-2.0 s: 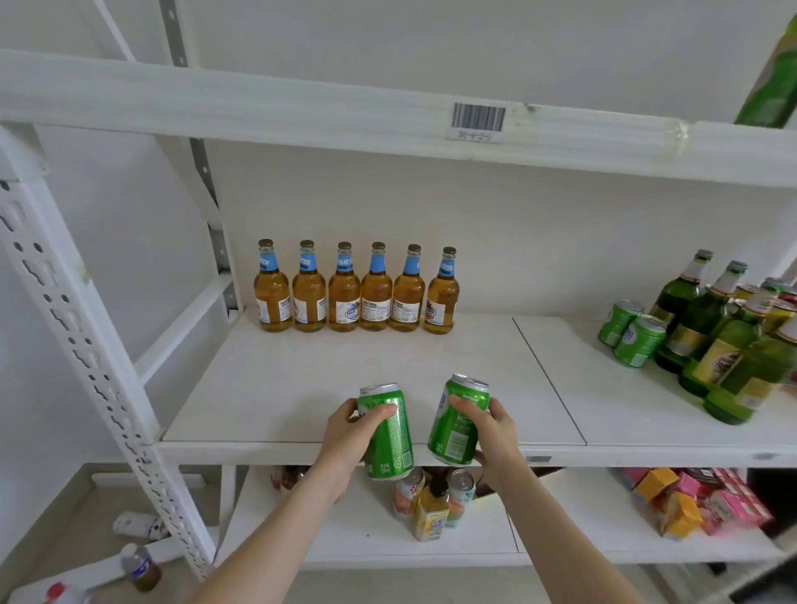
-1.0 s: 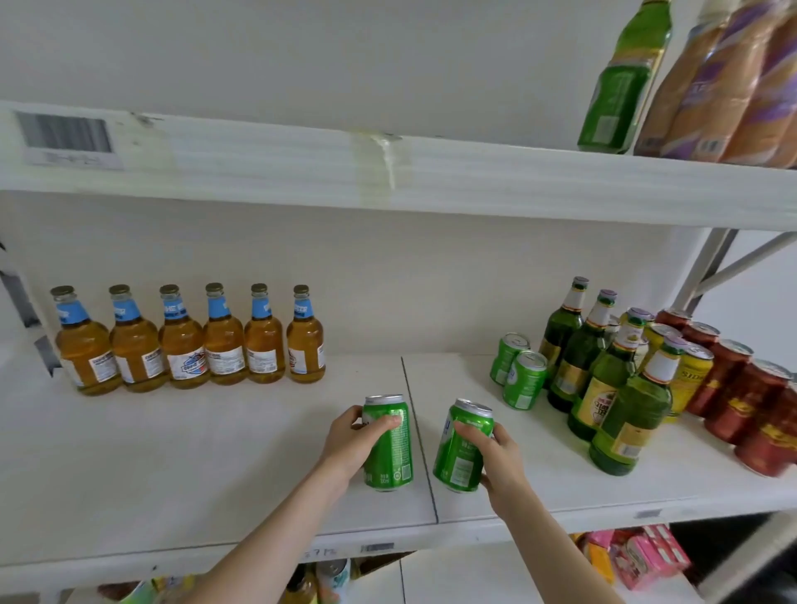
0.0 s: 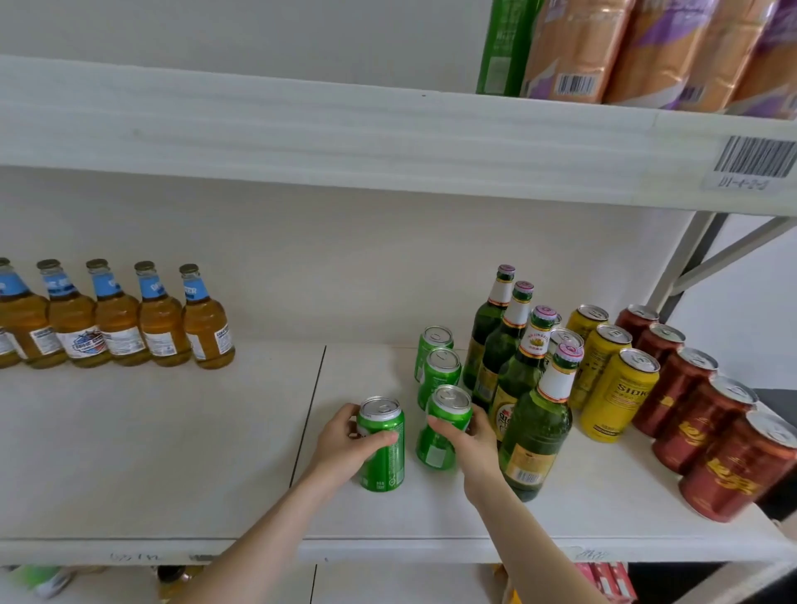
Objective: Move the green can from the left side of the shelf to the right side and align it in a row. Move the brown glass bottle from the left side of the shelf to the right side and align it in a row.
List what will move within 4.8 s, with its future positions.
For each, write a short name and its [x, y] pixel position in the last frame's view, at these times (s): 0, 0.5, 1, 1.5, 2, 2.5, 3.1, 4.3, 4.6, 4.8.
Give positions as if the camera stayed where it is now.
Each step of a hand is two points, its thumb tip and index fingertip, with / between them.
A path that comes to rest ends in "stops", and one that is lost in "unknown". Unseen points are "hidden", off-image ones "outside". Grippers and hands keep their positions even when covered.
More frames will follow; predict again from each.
green can: [381, 445] [377, 436] [386, 450] [438, 472] [454, 455] [452, 445] [453, 443] [465, 440] stops
green can: [443, 427] [446, 410] [446, 403] stops
left hand: [395, 438]/[378, 423] [391, 433]/[376, 412] [397, 447]/[385, 427] [454, 479]/[441, 446] [467, 471]/[447, 439] [465, 462]/[445, 430] [459, 454]/[444, 431] outside/[129, 529] [63, 579]/[75, 492] [74, 509]/[85, 438]
right hand: [427, 418]/[453, 398] [429, 406]/[463, 383] [423, 486]/[442, 444] [434, 522]/[448, 472] [444, 496]/[463, 453] [440, 478]/[461, 443] [443, 480]/[466, 447] outside/[258, 530] [142, 573]/[181, 489] [150, 506]/[185, 434]

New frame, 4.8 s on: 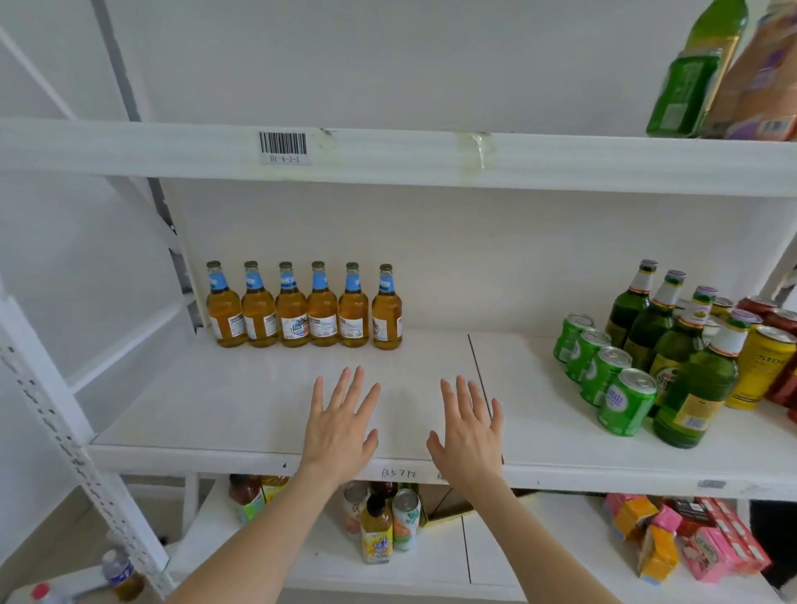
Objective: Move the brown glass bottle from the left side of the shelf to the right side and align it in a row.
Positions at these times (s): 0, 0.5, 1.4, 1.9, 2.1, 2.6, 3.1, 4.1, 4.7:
brown glass bottle with blue neck label: [387, 314] [387, 314] [388, 313] [394, 324] [396, 331] [388, 349] [398, 375] [570, 418] [557, 358]
brown glass bottle with blue neck label: [354, 311] [354, 311] [356, 312] [360, 319] [355, 328] [329, 356] [330, 378] [495, 427] [499, 354]
left hand: [378, 425]/[376, 378] [349, 355]/[346, 319] [362, 292]/[351, 282] [369, 294]/[361, 294] [363, 301]/[355, 297] [334, 318]/[329, 312] [335, 334]/[329, 328] [506, 376]/[490, 372] [511, 323]/[499, 323]
right hand: [427, 425]/[447, 376] [389, 356]/[408, 319] [375, 323]/[394, 307] [379, 336]/[396, 315] [378, 340]/[396, 321] [370, 355]/[390, 336] [380, 377]/[403, 359] [544, 420]/[566, 395] [537, 360]/[559, 342]

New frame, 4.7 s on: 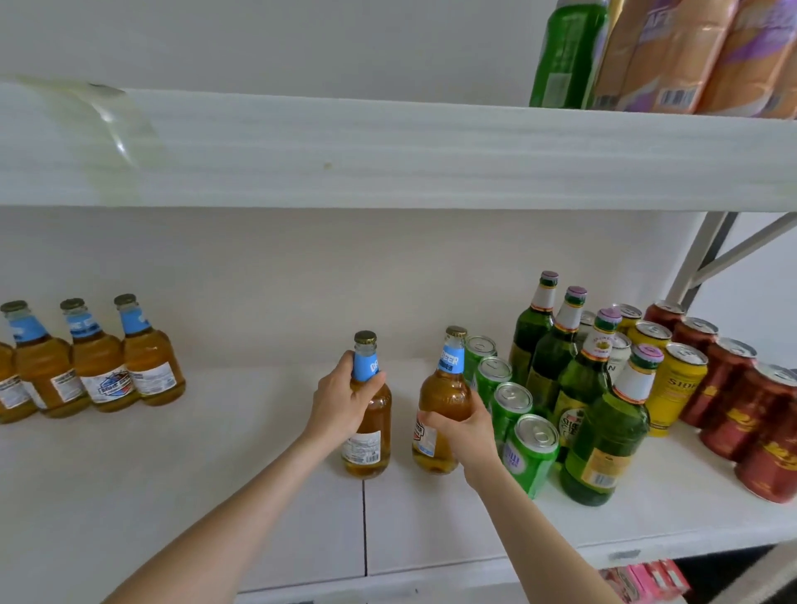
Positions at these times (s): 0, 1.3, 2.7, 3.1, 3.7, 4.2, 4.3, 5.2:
brown glass bottle with blue neck label: [443, 410] [432, 361] stops
brown glass bottle with blue neck label: [366, 415] [383, 361] [393, 356] stops
left hand: [381, 371]/[368, 370] [392, 356]/[372, 340] [394, 382]/[377, 360] [363, 409]/[351, 381] [322, 494]/[316, 454] [243, 600]/[240, 531] outside/[210, 557] outside
right hand: [418, 415]/[448, 385] [416, 380]/[447, 352] [425, 376]/[447, 358] [428, 403]/[449, 378] [392, 482]/[414, 435] [327, 591]/[360, 517] outside/[335, 544] outside/[13, 567]

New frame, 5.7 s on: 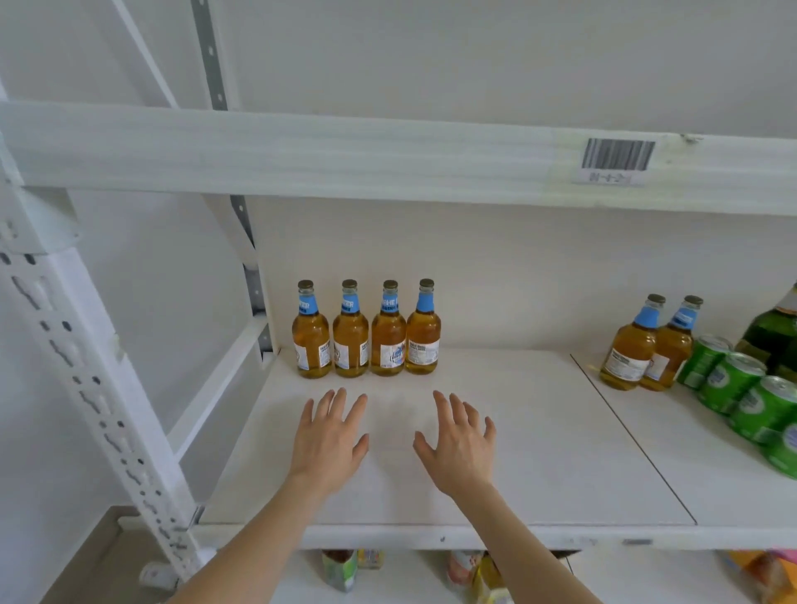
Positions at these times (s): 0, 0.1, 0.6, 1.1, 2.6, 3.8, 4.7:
brown glass bottle with blue neck label: [423, 334] [423, 334] [423, 334] [424, 333] [462, 392] [652, 454] [758, 415]
brown glass bottle with blue neck label: [389, 336] [389, 336] [389, 336] [390, 335] [388, 392] [580, 455] [703, 426]
left hand: [368, 429]/[362, 389] [371, 405]/[364, 368] [393, 325]/[379, 292] [398, 311]/[386, 301] [390, 346]/[374, 330] [592, 403]/[564, 389] [706, 380]/[677, 369]
right hand: [417, 427]/[439, 391] [418, 405]/[440, 372] [414, 345]/[441, 323] [407, 340]/[428, 322] [442, 402]/[463, 377] [628, 463]/[645, 430] [738, 429]/[744, 397]

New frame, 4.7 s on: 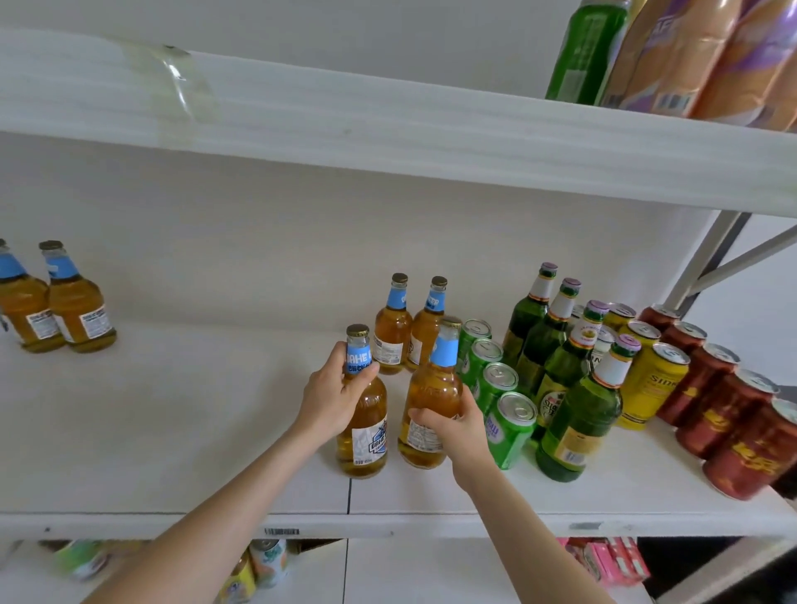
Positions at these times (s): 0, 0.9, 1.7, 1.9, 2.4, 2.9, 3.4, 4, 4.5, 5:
brown glass bottle with blue neck label: [432, 402] [437, 364] stops
brown glass bottle with blue neck label: [362, 412] [388, 358] [385, 362] [386, 362] [393, 357] stops
left hand: [375, 363]/[363, 351] [400, 330]/[391, 320] [386, 399]/[370, 368] [387, 397]/[369, 367] [393, 392]/[376, 362] [393, 389]/[377, 363] [368, 404]/[355, 376] [315, 499]/[306, 451] [167, 549]/[169, 481] [22, 519]/[32, 458]
right hand: [408, 416]/[435, 383] [414, 377]/[437, 349] [419, 398]/[451, 356] [422, 391]/[451, 355] [423, 384]/[452, 354] [421, 384]/[451, 354] [423, 411]/[452, 369] [394, 472]/[416, 416] [263, 521]/[300, 453] [123, 501]/[168, 436]

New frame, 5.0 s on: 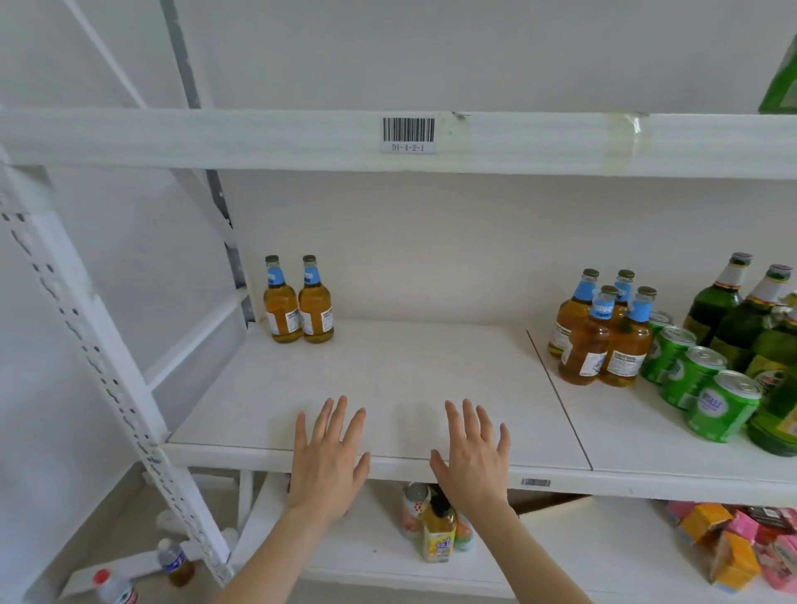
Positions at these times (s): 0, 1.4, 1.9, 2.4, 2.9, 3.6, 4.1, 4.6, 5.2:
brown glass bottle with blue neck label: [315, 306] [315, 306] [317, 309] [315, 330] [318, 356] [343, 397] [438, 447] [540, 435] [676, 446]
brown glass bottle with blue neck label: [280, 306] [280, 306] [282, 308] [269, 322] [254, 352] [271, 390] [345, 438] [458, 415] [598, 434]
left hand: [368, 450]/[360, 409] [286, 308]/[268, 286] [291, 305]/[279, 292] [278, 310]/[270, 310] [257, 334]/[254, 337] [279, 371]/[276, 375] [354, 416]/[355, 420] [477, 390]/[461, 394] [615, 412]/[593, 414]
right hand: [429, 443]/[450, 397] [314, 314]/[342, 291] [299, 311]/[323, 298] [298, 326]/[318, 314] [302, 351]/[320, 339] [326, 389]/[346, 375] [418, 438]/[438, 420] [522, 423]/[541, 410] [665, 438]/[677, 423]

